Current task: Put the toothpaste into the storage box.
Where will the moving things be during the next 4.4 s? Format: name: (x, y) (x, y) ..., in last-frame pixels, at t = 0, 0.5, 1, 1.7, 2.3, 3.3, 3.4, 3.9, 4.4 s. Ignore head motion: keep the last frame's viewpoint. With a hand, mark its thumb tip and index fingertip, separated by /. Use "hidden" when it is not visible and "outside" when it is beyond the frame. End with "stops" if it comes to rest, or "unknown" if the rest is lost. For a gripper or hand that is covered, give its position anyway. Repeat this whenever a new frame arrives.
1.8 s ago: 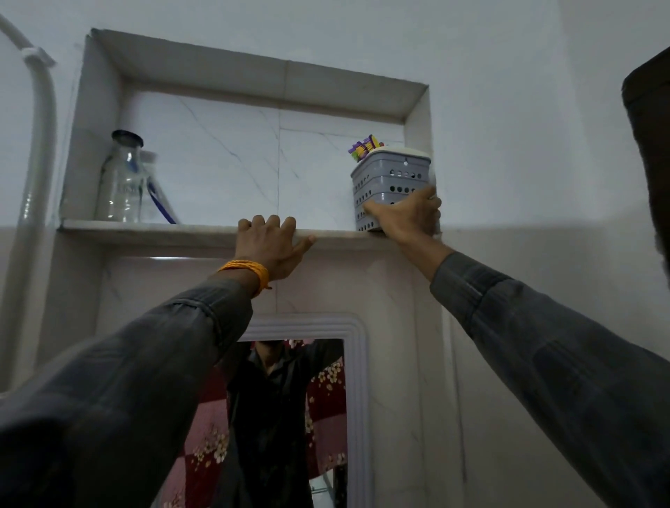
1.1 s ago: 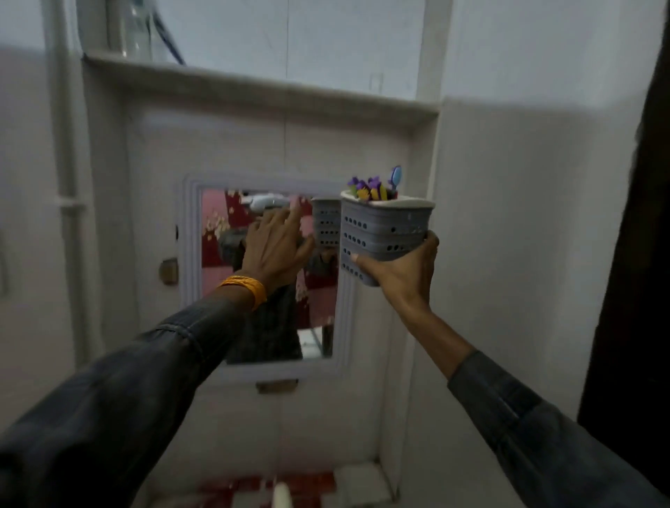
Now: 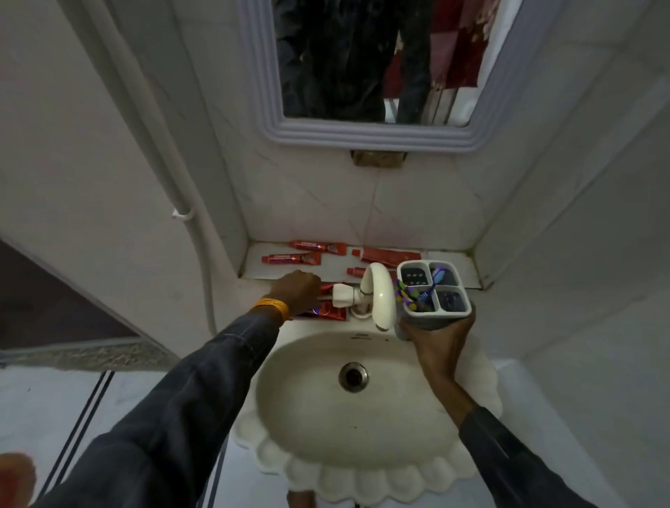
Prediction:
red and blue toothpaste tube: (322, 311) (304, 324) (312, 256) (448, 244) (447, 271) stops
small red toothpaste tube: (328, 287) (328, 287) (328, 287) (328, 287) (328, 287) (384, 206) (420, 209) (456, 250) hidden
left hand: (317, 302)/(316, 291) (309, 325)/(309, 299) (323, 253)/(314, 248) (455, 252)/(450, 234) (401, 240)/(401, 240) (388, 201)/(383, 188) (420, 203)/(420, 189) (452, 253)/(455, 245) (365, 238)/(370, 240)

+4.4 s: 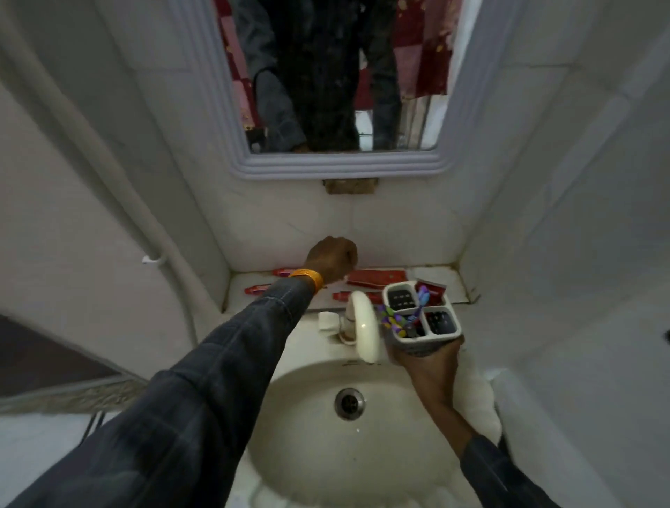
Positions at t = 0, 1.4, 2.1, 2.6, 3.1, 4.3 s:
small red toothpaste tube: (262, 288) (400, 279) (397, 296) (397, 296) hidden hidden
large red toothpaste tube: (376, 278) (376, 278) (376, 278) (370, 255) (405, 258) (401, 294)
left hand: (348, 266)/(354, 266) (400, 283)/(398, 276) (367, 270)/(366, 262) (366, 265)/(356, 261) (407, 264)/(400, 255) (400, 291)/(401, 281)

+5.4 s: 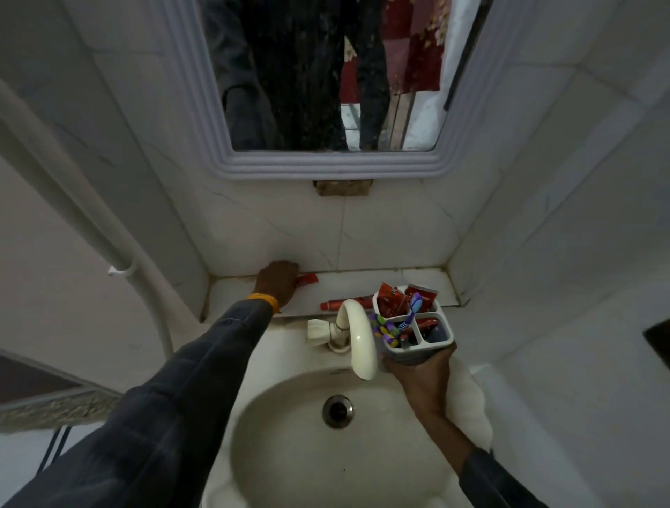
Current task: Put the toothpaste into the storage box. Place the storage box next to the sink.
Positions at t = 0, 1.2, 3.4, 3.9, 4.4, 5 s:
grey perforated storage box: (414, 325) (407, 326) (415, 333) (439, 288) (442, 271) (459, 271)
small red toothpaste tube: (299, 280) (454, 269) (454, 269) (454, 269) (454, 269) hidden
red toothpaste tube: (348, 304) (348, 304) (423, 312) (457, 266) (457, 266) hidden
left hand: (300, 277)/(293, 273) (388, 272)/(386, 267) (437, 306)/(432, 304) (394, 253)/(385, 229) (383, 248)/(373, 228) (359, 237)/(345, 213)
right hand: (378, 363)/(427, 325) (371, 357)/(425, 324) (377, 355)/(426, 324) (408, 304)/(463, 283) (411, 292)/(461, 273) (419, 269)/(444, 260)

